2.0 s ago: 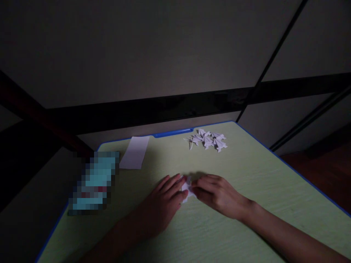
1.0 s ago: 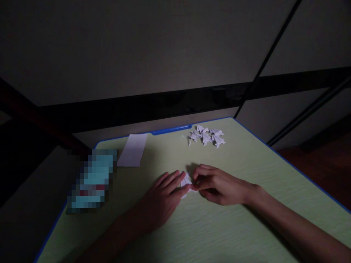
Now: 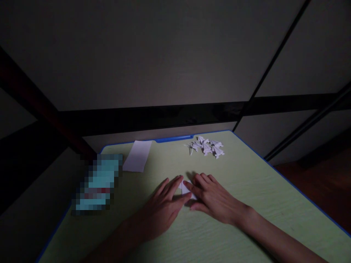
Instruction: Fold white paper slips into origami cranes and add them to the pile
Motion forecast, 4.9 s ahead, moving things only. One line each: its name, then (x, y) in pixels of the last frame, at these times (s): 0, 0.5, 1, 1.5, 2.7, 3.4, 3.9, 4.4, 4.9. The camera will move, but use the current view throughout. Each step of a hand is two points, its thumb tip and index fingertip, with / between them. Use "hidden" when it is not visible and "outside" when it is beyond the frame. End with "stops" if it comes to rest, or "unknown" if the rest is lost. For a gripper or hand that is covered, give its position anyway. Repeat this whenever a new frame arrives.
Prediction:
right hand: (189, 211)/(183, 184) (189, 201)/(182, 183) (192, 194)/(188, 192) (192, 195)/(189, 193) (192, 195)/(189, 193) (191, 196)/(189, 194) (199, 200)/(193, 202) (198, 200)/(194, 204) (198, 200)/(198, 208)

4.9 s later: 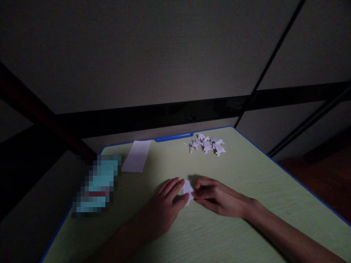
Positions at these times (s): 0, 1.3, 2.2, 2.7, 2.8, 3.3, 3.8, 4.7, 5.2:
right hand: (198, 201)/(198, 208) (190, 212)/(188, 189) (190, 222)/(193, 197) (200, 229)/(196, 200) (200, 228)/(197, 200) (197, 223)/(193, 195) (192, 217)/(190, 189) (191, 216)/(195, 201) (198, 202)/(199, 208)

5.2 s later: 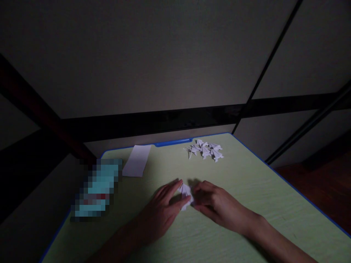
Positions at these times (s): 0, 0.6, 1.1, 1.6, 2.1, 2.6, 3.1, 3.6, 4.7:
folded white origami figure: (186, 195) (184, 197) (186, 200) (184, 201) (183, 208) (184, 207) (182, 204) (181, 203) (185, 199)
left hand: (173, 209)/(190, 196) (176, 210)/(189, 206) (184, 214)/(190, 202) (180, 206)/(184, 213) (181, 208)/(186, 205) (181, 208)/(189, 209) (176, 207)/(185, 194) (176, 204)/(179, 188) (174, 207)/(185, 193)
right hand: (196, 206)/(197, 212) (190, 210)/(187, 205) (191, 213)/(188, 206) (190, 208)/(185, 200) (189, 213)/(182, 209) (193, 211)/(189, 213) (184, 205)/(182, 197) (183, 211)/(186, 206) (184, 211)/(184, 211)

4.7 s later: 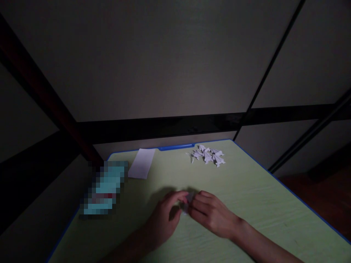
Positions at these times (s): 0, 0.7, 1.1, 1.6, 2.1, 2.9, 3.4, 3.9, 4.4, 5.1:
left hand: (177, 209)/(188, 195) (188, 205)/(193, 212) (186, 199)/(188, 202) (187, 201)/(188, 202) (185, 203)/(187, 203) (186, 209)/(187, 202) (183, 201)/(187, 204) (186, 201)/(187, 210) (184, 215)/(189, 214) (175, 223)/(187, 217)
right hand: (187, 212)/(187, 213) (195, 205)/(190, 204) (193, 201)/(188, 204) (191, 199)/(183, 202) unknown

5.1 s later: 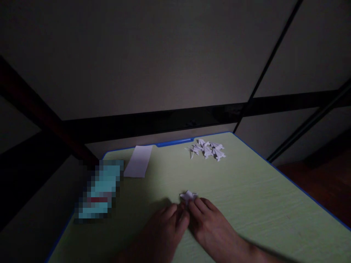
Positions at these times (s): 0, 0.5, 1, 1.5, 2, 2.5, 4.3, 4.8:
folded white origami figure: (189, 197) (200, 197) (203, 184) (206, 176) (211, 164) stops
left hand: (176, 224)/(188, 216) (183, 195)/(183, 184) (195, 177)/(189, 170) (199, 174)/(194, 166) (146, 171)/(144, 163) (139, 168)/(140, 170) (140, 170)/(139, 171) (144, 168)/(131, 170)
right hand: (188, 218)/(183, 211) (192, 194)/(198, 196) (200, 187)/(202, 186) (204, 180)/(206, 179) (215, 164)/(215, 160) (218, 164)/(216, 161) (216, 176)/(207, 172) (215, 178)/(206, 175)

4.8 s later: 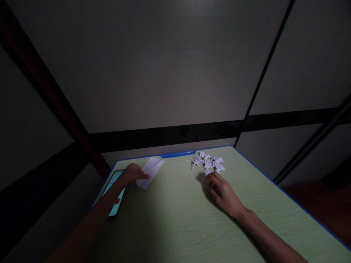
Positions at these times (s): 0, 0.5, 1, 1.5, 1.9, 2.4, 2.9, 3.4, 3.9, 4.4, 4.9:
white paper slip: (149, 172) (146, 168) (183, 166) (196, 190) (186, 193) (183, 183) (185, 188) stops
left hand: (149, 176)/(139, 177) (151, 167)/(140, 175) (177, 188)/(181, 189) (187, 202)/(190, 195) (180, 188)/(177, 180) (178, 189)/(181, 195) (183, 196)/(181, 202) (184, 191)/(182, 195) (183, 191)/(182, 198) stops
right hand: (213, 188)/(204, 185) (211, 189)/(203, 187) (202, 191)/(193, 175) (197, 192)/(193, 188) (200, 192)/(193, 177) (193, 194)/(197, 210) (194, 192)/(197, 198) (193, 193)/(199, 200) (193, 193)/(199, 201) (194, 191)/(198, 199) (195, 190)/(199, 197)

